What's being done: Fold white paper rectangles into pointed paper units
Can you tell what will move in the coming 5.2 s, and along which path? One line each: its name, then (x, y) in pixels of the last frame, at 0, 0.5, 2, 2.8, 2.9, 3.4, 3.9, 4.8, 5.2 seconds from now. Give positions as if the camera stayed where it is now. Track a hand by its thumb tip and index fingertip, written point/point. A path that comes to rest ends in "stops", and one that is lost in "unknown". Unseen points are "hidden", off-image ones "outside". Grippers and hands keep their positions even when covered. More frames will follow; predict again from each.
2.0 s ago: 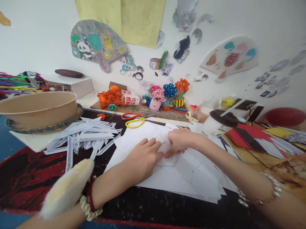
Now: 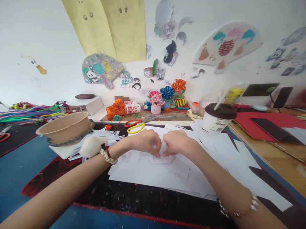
white paper rectangle: (162, 153) (161, 153) (163, 155) (155, 125) (156, 126) (156, 126) (160, 140) (163, 155) (163, 155)
left hand: (159, 158)/(158, 153) (159, 159)/(154, 151) (152, 150)/(155, 148) (158, 135)/(156, 137) (156, 134)/(154, 137) (153, 132)/(148, 136) (156, 145)/(146, 149) (156, 152)/(157, 153) (155, 151)/(159, 152)
right hand: (164, 157)/(172, 153) (166, 157)/(174, 154) (161, 150)/(168, 151) (156, 119)/(160, 128) (157, 120)/(161, 129) (161, 129)/(164, 137) (167, 150)/(170, 150) (169, 153)/(170, 156) (168, 151)/(166, 153)

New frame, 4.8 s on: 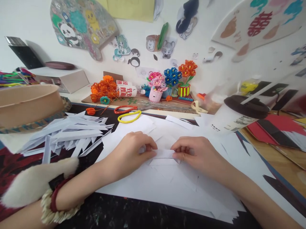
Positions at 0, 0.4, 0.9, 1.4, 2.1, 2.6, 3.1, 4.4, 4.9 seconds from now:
left hand: (155, 152)/(156, 153) (154, 151)/(159, 152) (154, 149)/(165, 152) (154, 152)/(159, 158) (157, 161)/(158, 162) (159, 159)/(159, 161) (155, 160)/(161, 164) stops
right hand: (172, 155)/(173, 158) (172, 152)/(169, 155) (175, 152)/(161, 152) (178, 152)/(167, 157) (178, 158)/(168, 162) (171, 159)/(166, 160) (172, 158)/(166, 161) (171, 157)/(166, 159) (171, 155)/(172, 166)

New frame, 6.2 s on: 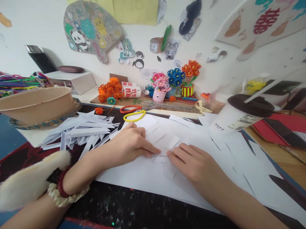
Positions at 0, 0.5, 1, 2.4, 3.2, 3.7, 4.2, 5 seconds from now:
white paper rectangle: (163, 156) (166, 158) (173, 156) (173, 156) (168, 156) (168, 158) (169, 162) (174, 155)
left hand: (152, 154)/(161, 155) (160, 157)/(169, 158) (163, 166)/(165, 168) (166, 165)/(165, 166) (161, 155)/(163, 153) (155, 155)/(161, 156) (160, 163)/(159, 166) (157, 151)/(157, 157)
right hand: (180, 155)/(170, 158) (177, 155)/(172, 161) (196, 151)/(174, 147) (193, 151)/(184, 158) (175, 155)/(175, 155) (178, 156)/(176, 161) (181, 163)/(177, 166) (182, 157)/(177, 158)

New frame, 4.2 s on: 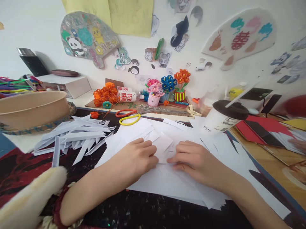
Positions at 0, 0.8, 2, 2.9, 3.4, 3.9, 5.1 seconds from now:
white paper rectangle: (163, 163) (167, 155) (149, 186) hidden hidden hidden hidden
white paper rectangle: hidden hidden hidden hidden (148, 136) (159, 125) (168, 125)
left hand: (155, 164)/(154, 167) (152, 152)/(152, 158) (137, 188)/(140, 195) (141, 143)/(143, 136) (136, 138)/(145, 131) (156, 132)/(155, 138) (157, 128)/(158, 126)
right hand: (173, 163)/(170, 167) (174, 157)/(170, 158) (157, 179)/(150, 185) (203, 222)/(188, 211) (197, 190)/(181, 184) unknown

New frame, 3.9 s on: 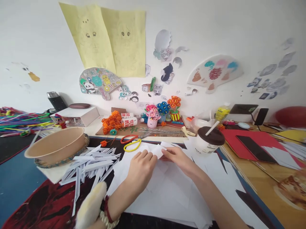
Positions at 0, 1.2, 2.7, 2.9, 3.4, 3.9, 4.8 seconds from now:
left hand: (155, 159)/(154, 164) (155, 157)/(155, 155) (155, 155)/(155, 158) (156, 155)/(155, 157) (155, 155)/(154, 157) (154, 154)/(152, 161) (150, 151)/(151, 158)

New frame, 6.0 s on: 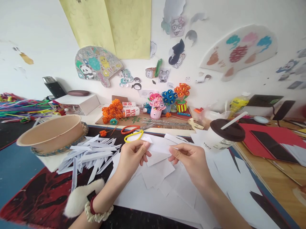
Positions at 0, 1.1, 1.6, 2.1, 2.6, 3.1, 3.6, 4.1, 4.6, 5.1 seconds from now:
white paper rectangle: (159, 148) (160, 148) (159, 150) (162, 153) (164, 156) (159, 152) (160, 150) (164, 151) (166, 150) (161, 160)
left hand: (151, 142)/(151, 150) (152, 143)/(146, 156) (156, 147)/(152, 159) (157, 150)/(155, 161) (160, 154)/(159, 164) (156, 150)/(154, 160) (155, 147)/(154, 158) (163, 155)/(159, 162) (165, 158)/(160, 167) (163, 157)/(163, 165)
right hand: (168, 148)/(168, 152) (169, 147)/(169, 152) (167, 149)/(167, 154) (161, 157)/(158, 152) (159, 159)/(161, 165) (164, 155)/(166, 165) (169, 150)/(173, 160) (164, 155)/(168, 162) (177, 141)/(174, 153) (164, 150)/(169, 161)

